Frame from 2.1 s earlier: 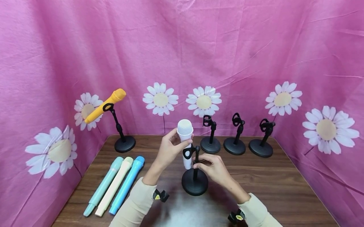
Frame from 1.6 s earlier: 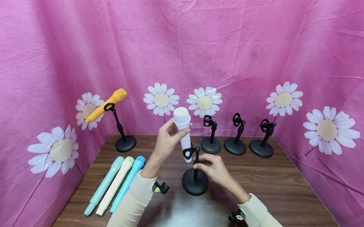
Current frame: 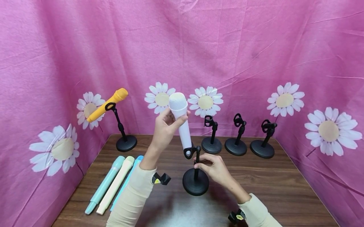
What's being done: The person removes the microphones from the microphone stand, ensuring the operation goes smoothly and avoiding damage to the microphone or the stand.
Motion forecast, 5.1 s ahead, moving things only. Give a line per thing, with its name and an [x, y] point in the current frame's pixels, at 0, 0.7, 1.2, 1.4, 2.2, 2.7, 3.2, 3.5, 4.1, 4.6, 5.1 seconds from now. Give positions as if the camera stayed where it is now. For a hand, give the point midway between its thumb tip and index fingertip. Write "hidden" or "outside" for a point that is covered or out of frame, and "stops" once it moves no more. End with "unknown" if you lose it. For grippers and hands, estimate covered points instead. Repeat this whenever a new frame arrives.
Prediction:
white microphone: [183, 122] [173, 118] [165, 117] [163, 118] [154, 139] [152, 151] [148, 162] [147, 166] [146, 173] [146, 177] [144, 180]
left hand: [190, 112] [177, 105] [172, 104] [171, 107] [162, 126] [163, 138] [159, 149] [156, 153] [154, 161] [153, 168] [151, 170]

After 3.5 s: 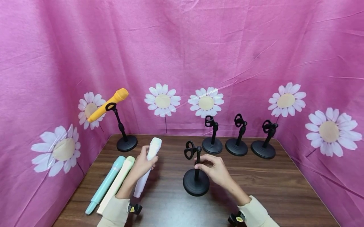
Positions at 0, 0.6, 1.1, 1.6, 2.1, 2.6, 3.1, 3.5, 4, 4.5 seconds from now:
white microphone: [147, 166] [147, 173] [147, 178] [145, 180] stops
left hand: [157, 154] [155, 161] [154, 168] [151, 171] [150, 170] [158, 161] [183, 151] [194, 145] [197, 149] [197, 149]

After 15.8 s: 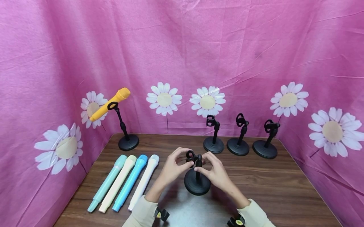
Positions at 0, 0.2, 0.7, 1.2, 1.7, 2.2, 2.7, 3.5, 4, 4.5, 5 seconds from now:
black microphone stand: [198, 174] [198, 174] [198, 174] [198, 174] [198, 174] [197, 171] [196, 167] [193, 148] [192, 140] [192, 138] [192, 137]
left hand: [197, 158] [196, 158] [196, 159] [196, 159] [196, 158] [196, 155] [191, 150] [160, 131] [141, 125] [124, 121] [121, 120]
right hand: [200, 166] [199, 166] [201, 165] [200, 164] [199, 166] [198, 164] [197, 158] [195, 139] [194, 131] stops

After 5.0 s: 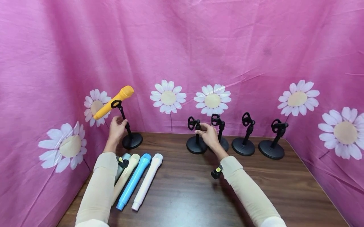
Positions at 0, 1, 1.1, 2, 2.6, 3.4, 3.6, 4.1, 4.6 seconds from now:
yellow microphone: [115, 102] [117, 104] [117, 103] [125, 96] [147, 99] [183, 120] [187, 124] [198, 133] [199, 133]
black microphone stand: [127, 126] [128, 126] [129, 126] [138, 122] [157, 129] [188, 152] [191, 155] [200, 163] [200, 163]
left hand: [125, 118] [126, 110] [126, 110] [135, 104] [158, 110] [193, 133] [197, 136] [206, 145] [208, 146]
right hand: [200, 128] [202, 131] [203, 131] [203, 137] [195, 145] [192, 161] [194, 165] [201, 170] [202, 171]

